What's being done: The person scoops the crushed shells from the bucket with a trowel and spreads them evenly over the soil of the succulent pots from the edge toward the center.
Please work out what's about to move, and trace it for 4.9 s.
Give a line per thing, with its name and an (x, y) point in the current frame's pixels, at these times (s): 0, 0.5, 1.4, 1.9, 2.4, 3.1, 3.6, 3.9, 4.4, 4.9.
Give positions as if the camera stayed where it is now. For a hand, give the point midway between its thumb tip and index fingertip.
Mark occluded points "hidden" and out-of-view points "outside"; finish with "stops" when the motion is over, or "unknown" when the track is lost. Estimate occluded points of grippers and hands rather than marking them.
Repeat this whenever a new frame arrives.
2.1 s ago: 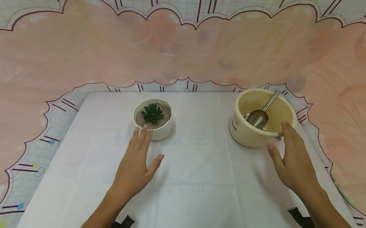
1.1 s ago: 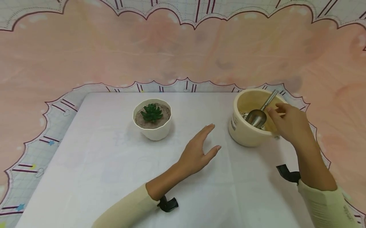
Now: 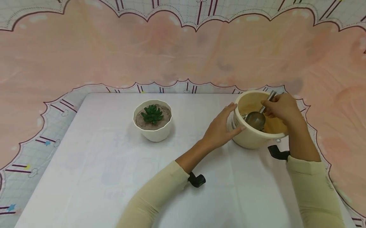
metal scoop trowel: (260, 116) (268, 110) (265, 111) (266, 111) (260, 109) (255, 113) (253, 115) (253, 119) (253, 121) (255, 118)
right hand: (259, 104) (273, 97) (269, 100) (271, 100) (265, 101) (255, 102) (254, 105) (252, 109) (252, 111) (257, 108)

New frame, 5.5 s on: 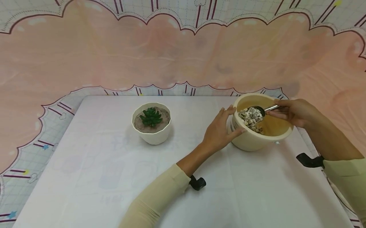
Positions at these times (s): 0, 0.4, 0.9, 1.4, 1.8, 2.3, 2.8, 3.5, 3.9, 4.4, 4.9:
metal scoop trowel: (257, 113) (260, 111) (267, 108) (270, 107) (269, 108) (267, 103) (245, 97) (199, 102) (188, 106) (185, 109) (184, 108)
right hand: (268, 102) (275, 101) (286, 102) (288, 102) (287, 103) (287, 99) (265, 93) (218, 95) (204, 98) (199, 101) (198, 98)

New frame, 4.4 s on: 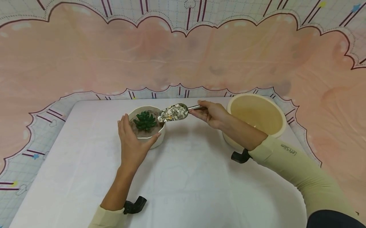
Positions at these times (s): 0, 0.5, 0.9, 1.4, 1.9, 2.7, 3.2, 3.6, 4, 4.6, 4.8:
metal scoop trowel: (179, 111) (178, 110) (178, 110) (178, 108) (177, 108) (177, 106) stops
right hand: (193, 102) (192, 99) (192, 97) (191, 96) (191, 95) (191, 94) (191, 94) (192, 93) stops

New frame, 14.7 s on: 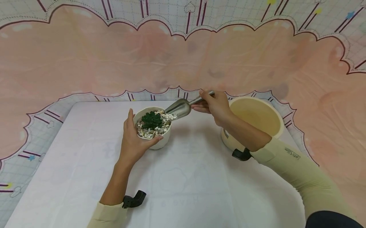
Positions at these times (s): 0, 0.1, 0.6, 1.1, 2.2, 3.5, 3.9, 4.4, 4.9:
metal scoop trowel: (183, 107) (183, 108) (183, 110) (181, 111) (179, 112) (250, 106) (246, 111) (250, 119) (255, 127)
right hand: (195, 94) (195, 95) (195, 96) (192, 96) (185, 94) (253, 91) (244, 103) (248, 113) (252, 117)

